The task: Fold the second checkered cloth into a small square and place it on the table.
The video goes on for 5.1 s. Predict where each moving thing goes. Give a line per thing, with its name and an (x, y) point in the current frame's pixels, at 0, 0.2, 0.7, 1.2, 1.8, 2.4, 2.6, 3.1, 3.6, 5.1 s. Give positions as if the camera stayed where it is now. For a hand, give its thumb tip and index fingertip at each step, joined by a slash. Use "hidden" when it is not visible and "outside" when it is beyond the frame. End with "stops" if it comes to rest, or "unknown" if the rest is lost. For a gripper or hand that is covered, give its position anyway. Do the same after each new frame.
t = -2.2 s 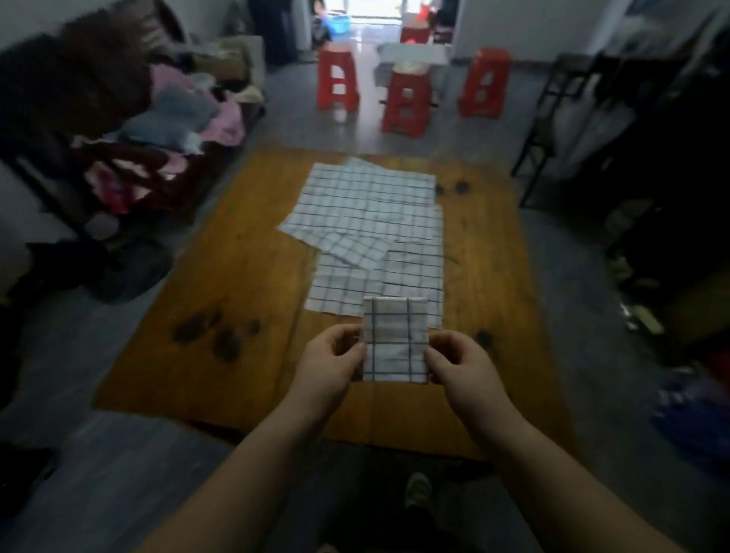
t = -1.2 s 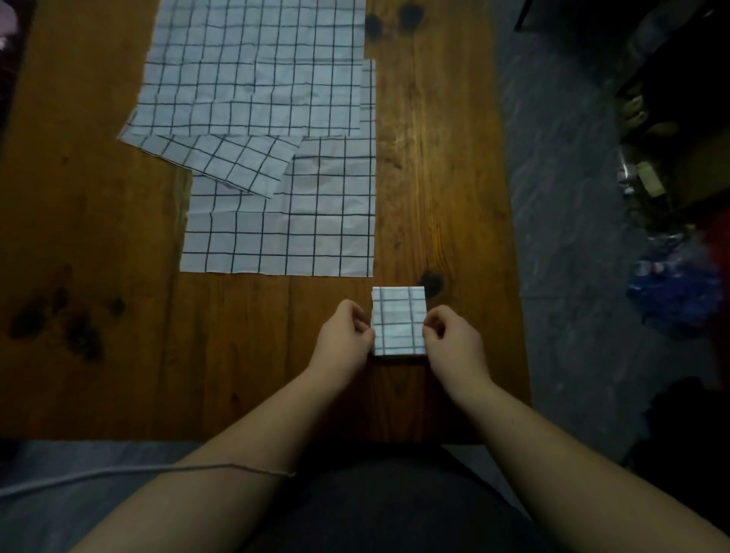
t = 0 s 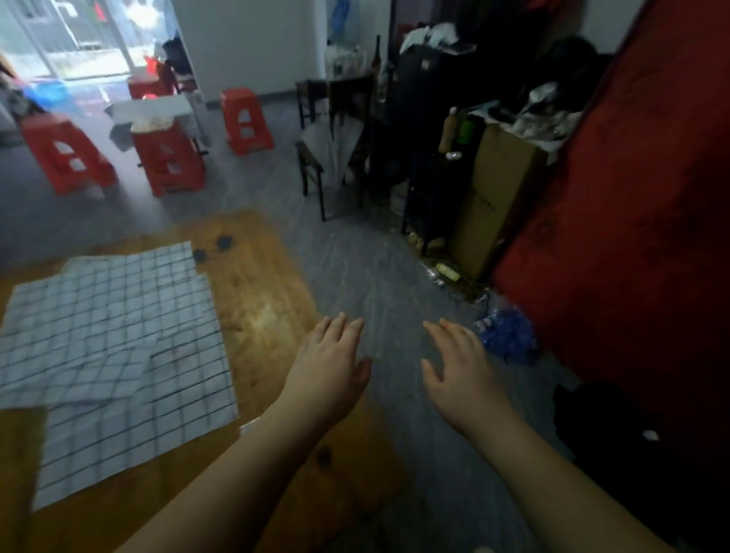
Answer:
left hand: (372, 351)/(360, 309) (492, 327)/(475, 285) (572, 269)/(552, 238) (450, 165)/(436, 148) (350, 116)/(336, 105) (266, 84)/(249, 79) (227, 83)/(210, 78) (115, 106)/(90, 106) (44, 162)/(22, 174) (102, 248)/(105, 265)
right hand: (424, 355)/(429, 316) (536, 334)/(538, 301) (615, 265)/(619, 237) (482, 155)/(483, 139) (373, 104)/(370, 93) (281, 73)/(275, 66) (239, 71)/(231, 63) (124, 87)/(107, 82) (26, 148)/outside (45, 285)/(38, 305)

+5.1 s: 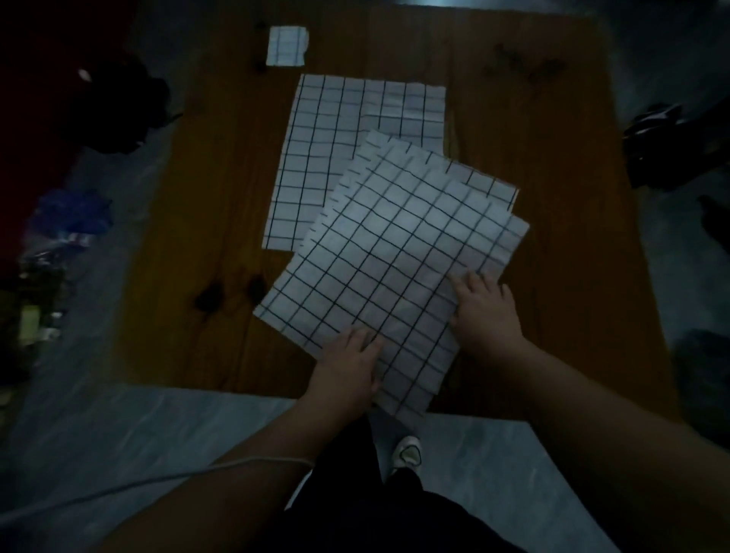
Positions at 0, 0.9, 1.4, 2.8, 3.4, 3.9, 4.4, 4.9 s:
white checkered cloth: (390, 276) (403, 315) (403, 313) (405, 273) (402, 291) (399, 298) stops
left hand: (377, 372)/(380, 336) (391, 432)/(392, 386) (332, 413)/(352, 373) (343, 222)/(345, 223) (335, 250)/(326, 219) (311, 334)/(296, 329) (306, 336)/(293, 326) (308, 345)/(297, 318)
right hand: (452, 310)/(455, 269) (487, 432)/(475, 384) (492, 424)/(467, 390) (489, 237)/(483, 241) (487, 256)/(492, 243) (501, 356)/(513, 313) (503, 326)/(501, 320) (493, 351)/(488, 331)

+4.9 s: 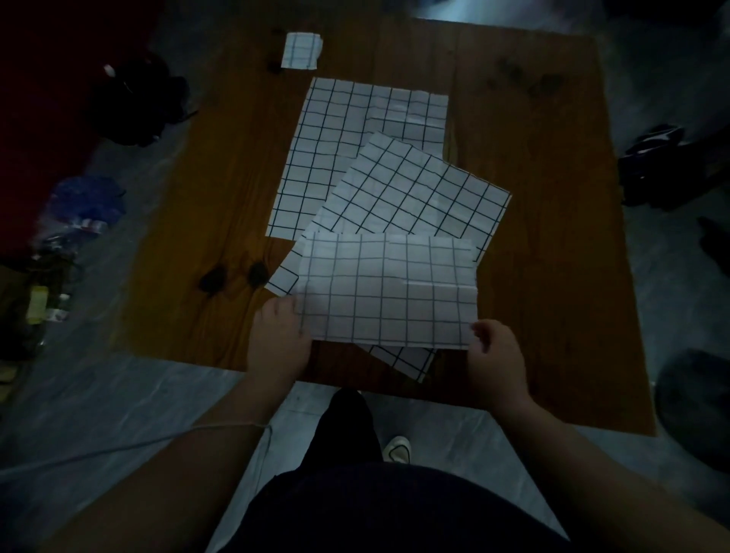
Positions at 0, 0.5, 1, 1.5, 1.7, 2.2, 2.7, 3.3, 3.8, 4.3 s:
white checkered cloth: (389, 291) (387, 292) (388, 293) (388, 292) (388, 293) (388, 292) (387, 291) (388, 290) (386, 303) (403, 339)
left hand: (303, 328)/(294, 301) (374, 377)/(373, 336) (322, 375)/(310, 338) (372, 378)/(368, 337) (331, 379)/(323, 344) (340, 356)/(341, 333) (378, 346)/(376, 334) (370, 335)/(374, 328) (355, 312)/(359, 310) (409, 274)/(409, 257)
right hand: (476, 342)/(473, 323) (395, 383)/(402, 345) (448, 380)/(468, 345) (405, 379)/(409, 341) (446, 388)/(456, 350) (435, 356)/(431, 345) (414, 346)/(415, 343) (418, 343)/(417, 342) (417, 311)/(417, 317) (453, 281)/(442, 240)

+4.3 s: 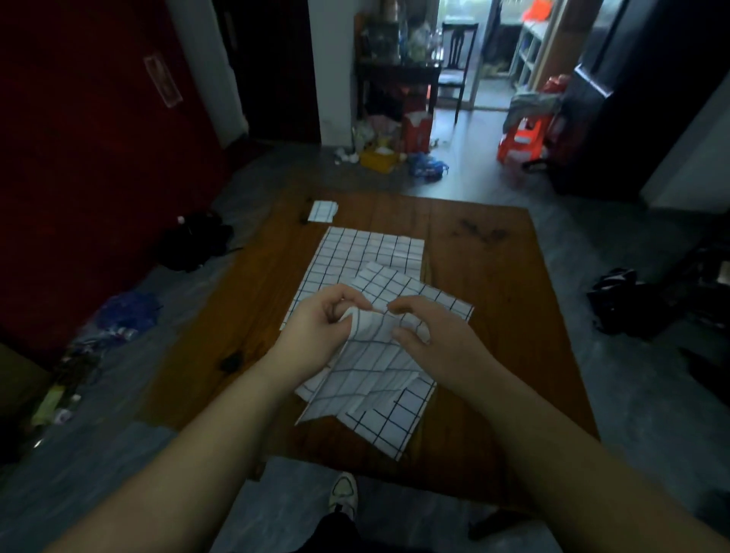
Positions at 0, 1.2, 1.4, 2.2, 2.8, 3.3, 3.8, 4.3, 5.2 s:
white checkered cloth: (363, 363) (404, 357) (398, 359) (407, 349) (408, 346) (390, 325) (385, 353) (424, 434) (436, 421)
left hand: (365, 318)/(366, 310) (417, 297)/(427, 304) (401, 275)/(409, 281) (418, 275)/(424, 286) (404, 250)/(414, 256) (380, 234)/(393, 246) (386, 237)/(394, 221) (449, 354)/(452, 327) (429, 325)/(439, 323)
right hand: (393, 326)/(387, 304) (425, 310)/(423, 324) (442, 313)/(437, 330) (457, 328)/(451, 289) (466, 322)/(460, 336) (467, 338)/(458, 305) (434, 330)/(420, 335) (446, 337)/(435, 345) (453, 336)/(456, 328)

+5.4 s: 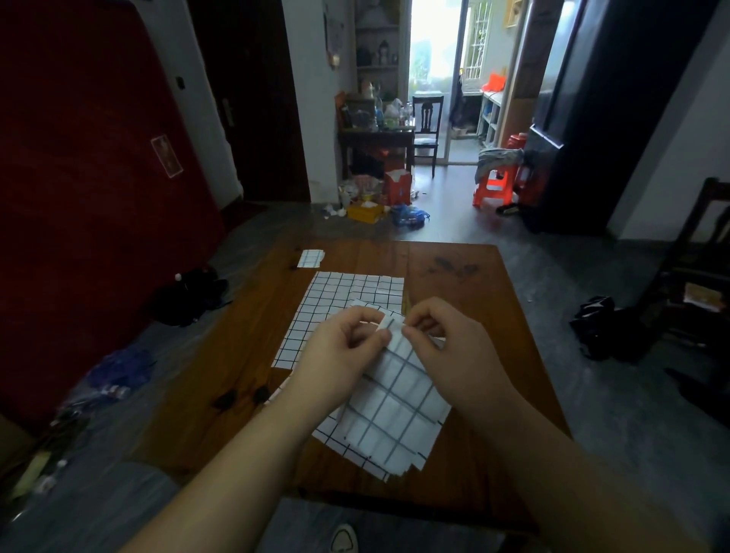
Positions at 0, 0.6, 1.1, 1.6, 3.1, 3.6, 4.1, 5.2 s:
white checkered cloth: (391, 397) (404, 348) (387, 341) (388, 343) (402, 353) (411, 365) (425, 364) (423, 362)
left hand: (390, 330)/(391, 321) (342, 368)/(359, 299) (325, 317)/(333, 300) (312, 322)/(332, 322) (404, 300)/(411, 303) (424, 315)/(425, 332) (423, 310)/(432, 323) (431, 309)/(440, 314)
right hand: (405, 327)/(405, 326) (453, 297)/(445, 302) (443, 305)/(433, 295) (430, 294)/(417, 303) (452, 327)/(453, 323) (425, 319)/(426, 319) (435, 302)/(434, 308) (445, 306)/(441, 314)

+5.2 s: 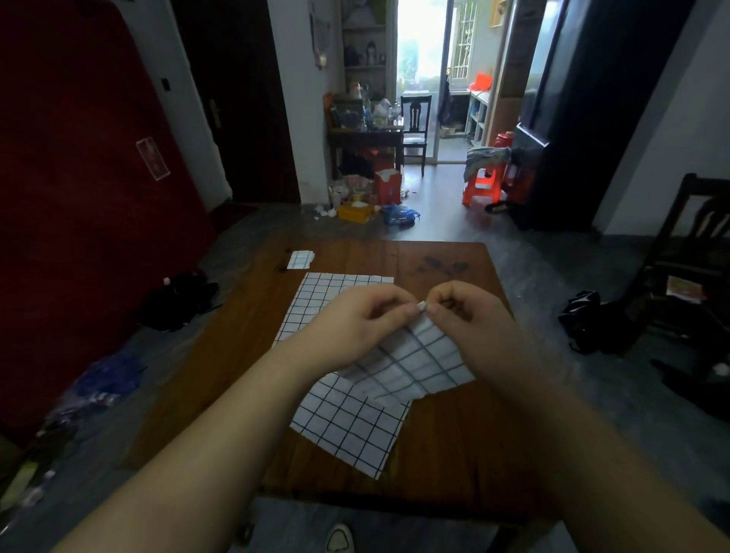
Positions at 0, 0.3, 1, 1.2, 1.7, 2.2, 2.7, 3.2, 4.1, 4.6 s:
white checkered cloth: (407, 360) (422, 363) (409, 365) (405, 376) (427, 361) (406, 353) (408, 348) (403, 387) (404, 391) (403, 395)
left hand: (414, 309)/(423, 313) (411, 323)/(416, 339) (406, 324)/(417, 323) (412, 327)/(409, 348) (357, 366)/(373, 376) (383, 323)/(389, 336) (366, 339)/(382, 341) (350, 344)/(371, 348) (394, 342)/(399, 348) (386, 355)/(386, 357)
right hand: (428, 305)/(424, 313) (454, 295)/(449, 306) (429, 306)/(427, 317) (435, 306)/(429, 315) (464, 292)/(459, 312) (459, 282)/(445, 282) (432, 344)/(422, 331) (458, 358)/(438, 365) (408, 350)/(408, 358) (433, 364)/(430, 371)

